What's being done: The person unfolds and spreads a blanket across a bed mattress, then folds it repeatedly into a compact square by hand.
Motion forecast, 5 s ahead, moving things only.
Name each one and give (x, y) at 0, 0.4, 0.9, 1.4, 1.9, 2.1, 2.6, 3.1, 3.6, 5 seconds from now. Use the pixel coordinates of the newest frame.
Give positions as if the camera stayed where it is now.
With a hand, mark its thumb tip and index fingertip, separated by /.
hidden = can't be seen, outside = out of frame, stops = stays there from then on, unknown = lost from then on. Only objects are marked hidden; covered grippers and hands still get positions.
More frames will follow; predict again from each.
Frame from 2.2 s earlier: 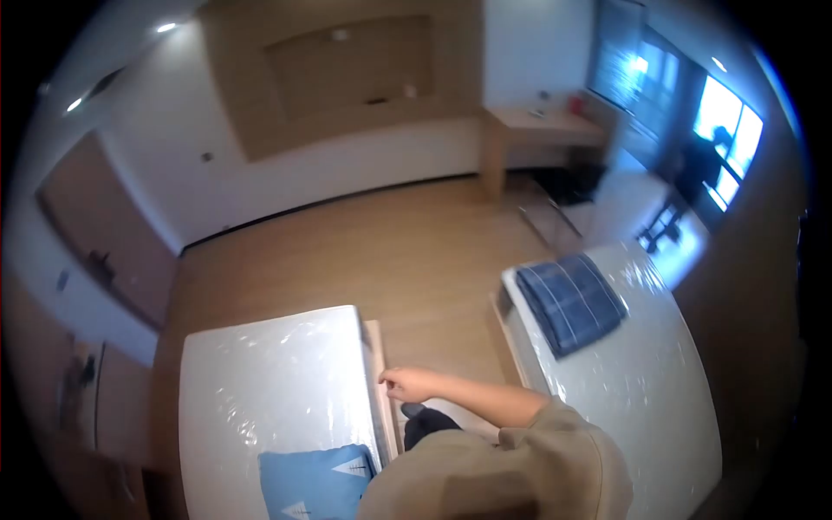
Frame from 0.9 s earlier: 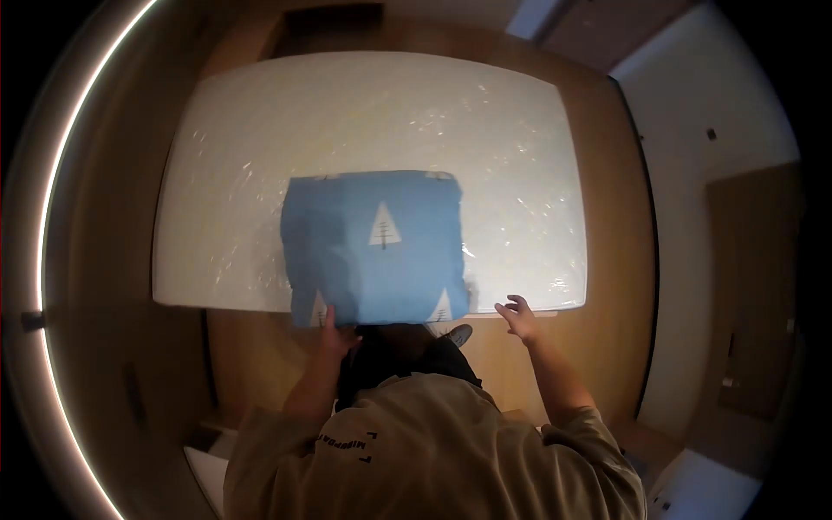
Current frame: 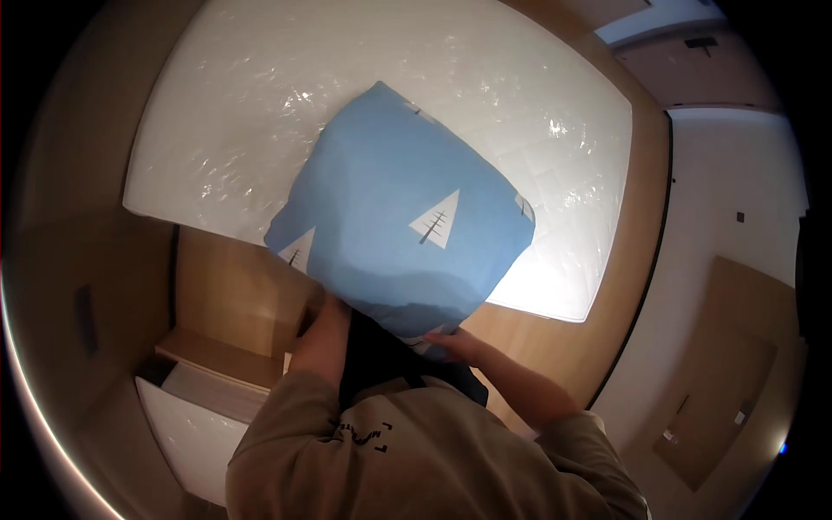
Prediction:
light blue blanket with white tree pattern: (397, 214) (371, 185) (379, 178) (403, 191) (416, 214) (474, 220) (450, 202) (422, 190) (405, 189) (362, 199)
left hand: (339, 254)/(340, 249) (266, 169)/(258, 169) (311, 191)/(300, 175) (325, 204)/(331, 202) (410, 250)/(375, 211) (518, 303)/(517, 251) (365, 304)/(357, 264) (356, 256)/(360, 246) (231, 302)/(230, 298) (206, 275)/(204, 272)
right hand: (427, 335)/(430, 328) (313, 348)/(320, 338) (356, 293)/(352, 241) (511, 336)/(520, 318) (492, 405)/(491, 407) (489, 385)/(492, 381) (508, 385)/(513, 380) (436, 413)/(443, 405) (448, 281)/(473, 266) (494, 252)/(532, 244)

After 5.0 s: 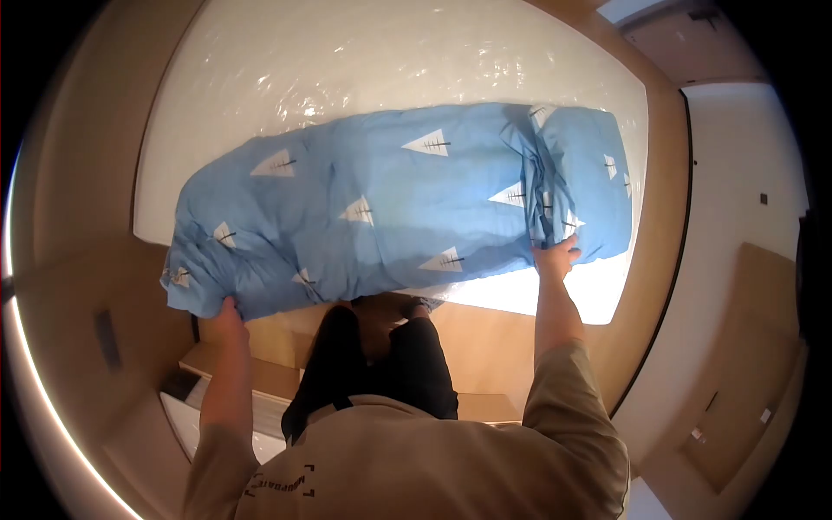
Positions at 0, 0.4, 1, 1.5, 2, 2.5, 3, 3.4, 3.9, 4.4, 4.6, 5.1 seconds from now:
light blue blanket with white tree pattern: (390, 201) (412, 197) (491, 218) (519, 221) (486, 220) (459, 322) (393, 347) (390, 357) (391, 392) (414, 287) (578, 138) hidden
left hand: (228, 295)/(226, 292) (100, 261)/(105, 261) (415, 404)/(407, 388) (361, 186)/(363, 167) (414, 145)/(421, 125) (318, 324)/(330, 304) (301, 398)/(303, 384) (263, 367)/(266, 350) (210, 340)/(212, 328) (180, 289)/(184, 273) unknown
right hand: (536, 248)/(574, 236) (687, 323)/(689, 316) (602, 327)/(603, 330) (591, 300)/(592, 301) (581, 217)/(586, 211) (538, 391)/(542, 373) (492, 427)/(477, 419) (550, 409)/(547, 396) (580, 434)/(577, 422) (565, 371)/(560, 363) (777, 293)/(774, 277) unknown

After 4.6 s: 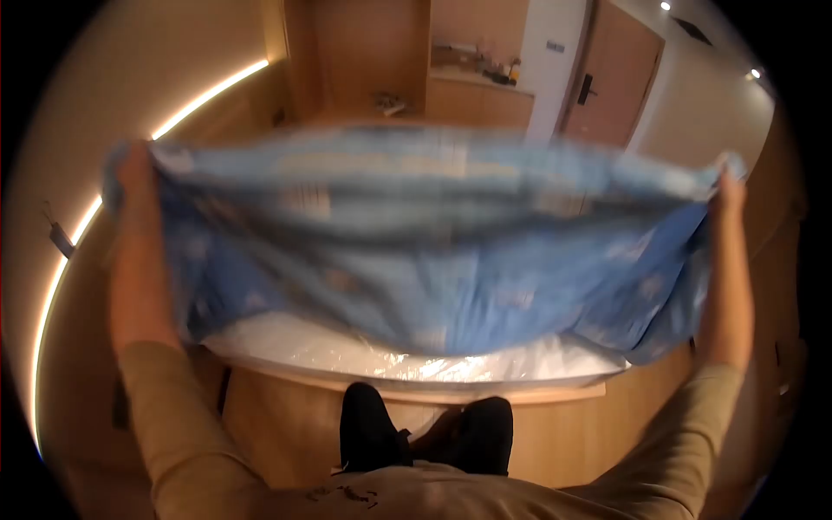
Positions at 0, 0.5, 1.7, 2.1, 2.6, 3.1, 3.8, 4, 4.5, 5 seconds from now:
light blue blanket with white tree pattern: (429, 240) (403, 18) (406, 172) (374, 34) (351, 189) (389, 209) (395, 212) (397, 195) (389, 187) (389, 187)
left hand: (132, 159)/(131, 150) (54, 182)/(43, 175) (190, 118)/(191, 116) (97, 58)/(93, 69) (86, 186)/(95, 188) (151, 267)/(151, 286) (155, 300)/(157, 313) (165, 226)/(167, 235) (254, 244)/(240, 241) (242, 279)/(242, 298)
right hand: (698, 222)/(692, 219) (778, 215)/(769, 207) (648, 173)/(643, 179) (735, 74)/(727, 71) (727, 262)/(716, 259) (620, 359)/(613, 368) (625, 343)/(618, 351) (638, 283)/(629, 292) (559, 259)/(566, 260) (519, 354)/(518, 354)

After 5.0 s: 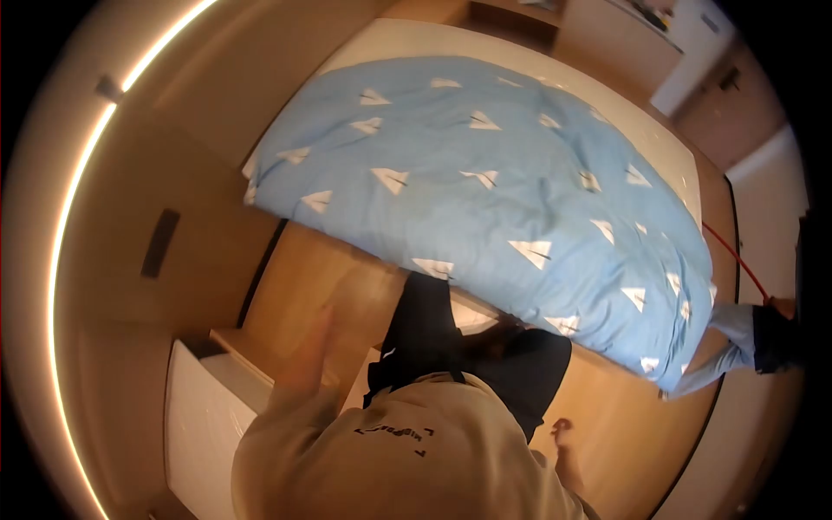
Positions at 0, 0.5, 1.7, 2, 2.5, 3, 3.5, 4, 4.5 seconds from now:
light blue blanket with white tree pattern: (487, 201) (487, 201) (510, 197) (476, 185) (448, 178) (442, 176) (518, 180) (530, 205) (548, 207)
left hand: (323, 304)/(322, 310) (432, 290)/(417, 272) (375, 261)/(366, 272) (338, 242)/(348, 260) (300, 204)/(304, 204) (279, 215)/(282, 209) (387, 271)/(401, 244) (437, 219)/(435, 214) (449, 276)/(447, 255)
right hand: (552, 426)/(553, 422) (564, 394)/(559, 393) (642, 354)/(631, 342) (640, 345)/(631, 343) (583, 308)/(571, 325) (479, 246)/(476, 255) (409, 194)/(433, 173) (415, 283)/(426, 256) (487, 234)/(483, 243)

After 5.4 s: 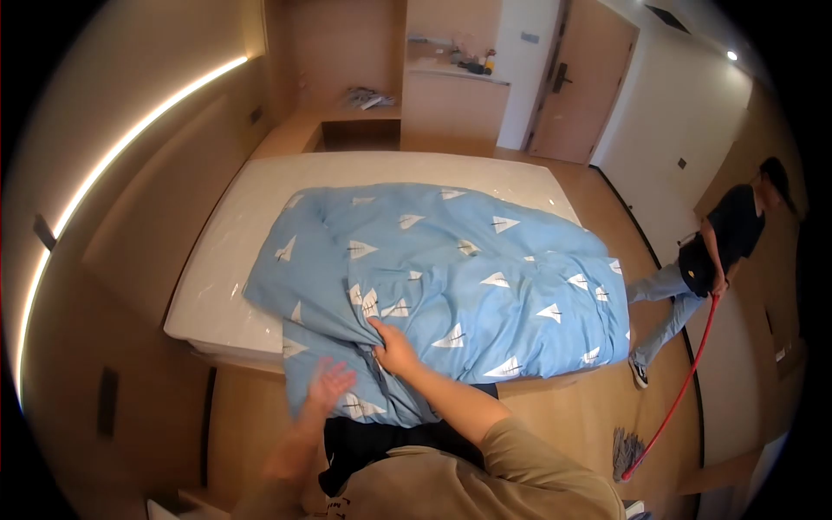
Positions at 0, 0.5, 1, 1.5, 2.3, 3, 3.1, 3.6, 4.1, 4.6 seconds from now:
light blue blanket with white tree pattern: (442, 286) (410, 291) (355, 255) (289, 240) (269, 319) (252, 327) (252, 325) (260, 311) (262, 315) (293, 311)
left hand: (322, 359)/(330, 355) (260, 298)/(282, 296) (232, 223)/(234, 222) (183, 239)/(171, 233) (194, 369)/(203, 371) (174, 375)/(177, 380) (175, 375)/(177, 381) (227, 317)/(208, 323) (229, 319)/(210, 325) (222, 321)/(204, 321)
right hand: (377, 347)/(371, 320) (352, 357)/(339, 336) (285, 336)/(272, 315) (249, 296)/(248, 292) (202, 286)/(212, 279) (205, 287)/(213, 276) (205, 287)/(213, 278) (195, 280)/(204, 272) (194, 277)/(202, 271) (321, 340)/(309, 333)

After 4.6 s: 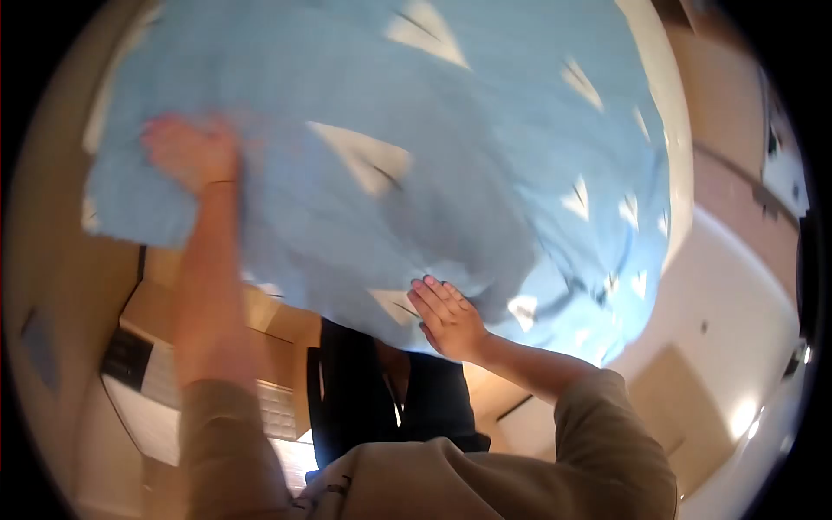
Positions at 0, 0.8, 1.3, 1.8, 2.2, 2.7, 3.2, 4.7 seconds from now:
light blue blanket with white tree pattern: (397, 175) (397, 175) (539, 257) (561, 326) (569, 328) (570, 386) (540, 350) (515, 272)
left hand: (213, 115)/(164, 115) (479, 308)/(467, 293) (463, 360)/(445, 340) (479, 376)/(467, 360) (475, 379)/(462, 362) (479, 443)/(480, 421) (455, 424)/(453, 406) (341, 351)/(320, 341)
right hand: (427, 323)/(414, 296) (495, 400)/(491, 399) (541, 392)/(529, 380) (560, 404)/(560, 395) (562, 408)/(562, 400) (573, 427)/(575, 418) (563, 412)/(562, 405) (514, 390)/(515, 385)

